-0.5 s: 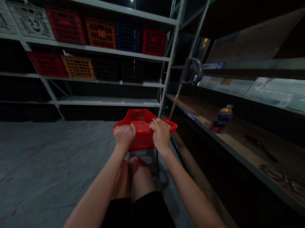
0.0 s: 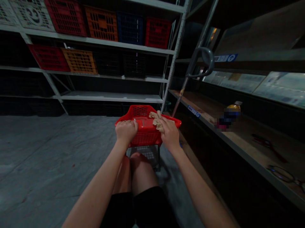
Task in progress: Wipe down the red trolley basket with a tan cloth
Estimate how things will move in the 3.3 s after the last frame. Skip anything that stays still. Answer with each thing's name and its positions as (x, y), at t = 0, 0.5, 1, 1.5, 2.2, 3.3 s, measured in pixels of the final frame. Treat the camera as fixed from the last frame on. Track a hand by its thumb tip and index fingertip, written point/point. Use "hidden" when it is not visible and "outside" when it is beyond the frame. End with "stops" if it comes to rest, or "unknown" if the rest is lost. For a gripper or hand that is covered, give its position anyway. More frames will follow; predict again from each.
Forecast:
red shopping trolley: (144, 129) (146, 130) (140, 128) (146, 125) (136, 121) (123, 125)
tan cloth: (157, 121) (162, 121) (151, 118) (165, 110) (165, 111) (154, 110)
left hand: (134, 121)/(131, 126) (136, 120)/(133, 126) (124, 120)/(124, 126) (142, 120)/(142, 123) (154, 124)/(155, 127) (135, 122)/(134, 124)
right hand: (163, 128)/(157, 120) (163, 126)/(158, 116) (155, 127)/(148, 119) (167, 114)/(164, 110) (170, 108)/(167, 109) (160, 112)/(157, 110)

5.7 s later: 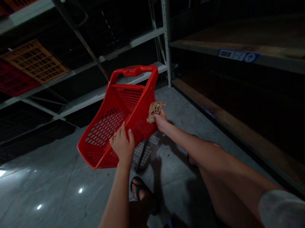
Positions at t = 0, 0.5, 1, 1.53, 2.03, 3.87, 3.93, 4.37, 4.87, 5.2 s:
red shopping trolley: (120, 122) (120, 121) (120, 120) (121, 120) (122, 118) stops
tan cloth: (155, 111) (149, 111) (146, 119) (134, 133) (143, 117) hidden (137, 140) (154, 101) (147, 115) (141, 126)
left hand: (129, 131)/(125, 123) (133, 130)/(126, 121) (132, 131)/(125, 123) (129, 141)/(126, 129) (120, 146)/(120, 138) (121, 141)/(122, 137) stops
right hand: (152, 112)/(153, 108) (146, 108)/(148, 104) (148, 117)/(149, 115) (135, 139)/(132, 139) (144, 122)/(142, 117) unknown

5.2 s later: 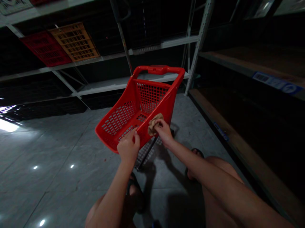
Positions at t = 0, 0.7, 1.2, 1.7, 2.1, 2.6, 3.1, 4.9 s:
red shopping trolley: (141, 111) (141, 114) (148, 112) (149, 110) (148, 109) (148, 108) (153, 108) (156, 106)
tan cloth: (154, 124) (158, 125) (175, 104) (168, 118) (179, 91) (146, 136) hidden (168, 123)
left hand: (135, 133)/(135, 129) (144, 129)/(141, 127) (149, 127)/(144, 126) (147, 127)/(144, 125) (148, 129)/(146, 125) (137, 138)/(139, 131) (154, 140)/(156, 132) (160, 137)/(151, 141)
right hand: (155, 127)/(155, 124) (158, 127)/(159, 123) (175, 104)/(177, 100) (168, 112)/(171, 110) (178, 98)/(178, 93) (146, 140)/(148, 135) unknown

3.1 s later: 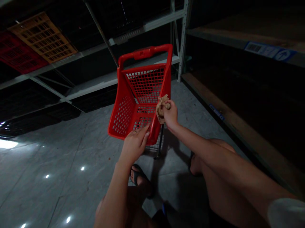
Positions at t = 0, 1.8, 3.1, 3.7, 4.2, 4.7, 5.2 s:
red shopping trolley: (142, 101) (146, 98) (139, 102) (136, 102) (133, 103) (133, 99) (134, 100)
tan cloth: hidden (161, 114) (160, 117) (161, 114) (148, 112) (160, 124) (160, 109)
left hand: (148, 133)/(150, 125) (155, 129)/(147, 134) (145, 129)/(142, 124) (141, 130)/(140, 126) (128, 132)/(125, 132) (143, 124)/(140, 124) (139, 121)/(137, 122)

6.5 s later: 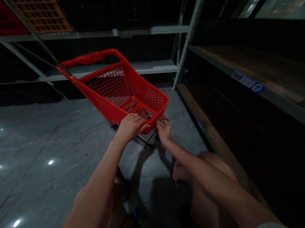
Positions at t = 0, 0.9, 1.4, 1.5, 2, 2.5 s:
red shopping trolley: (122, 95) (107, 102) (107, 103) (105, 103) (103, 104) (103, 105)
tan cloth: (156, 126) (158, 124) (156, 127) (156, 120) (151, 128) (146, 127)
left hand: (147, 124)/(145, 122) (147, 118)/(141, 117) (148, 115)/(147, 110) (140, 113)/(135, 105) (135, 113)/(128, 112) (142, 115)/(137, 110)

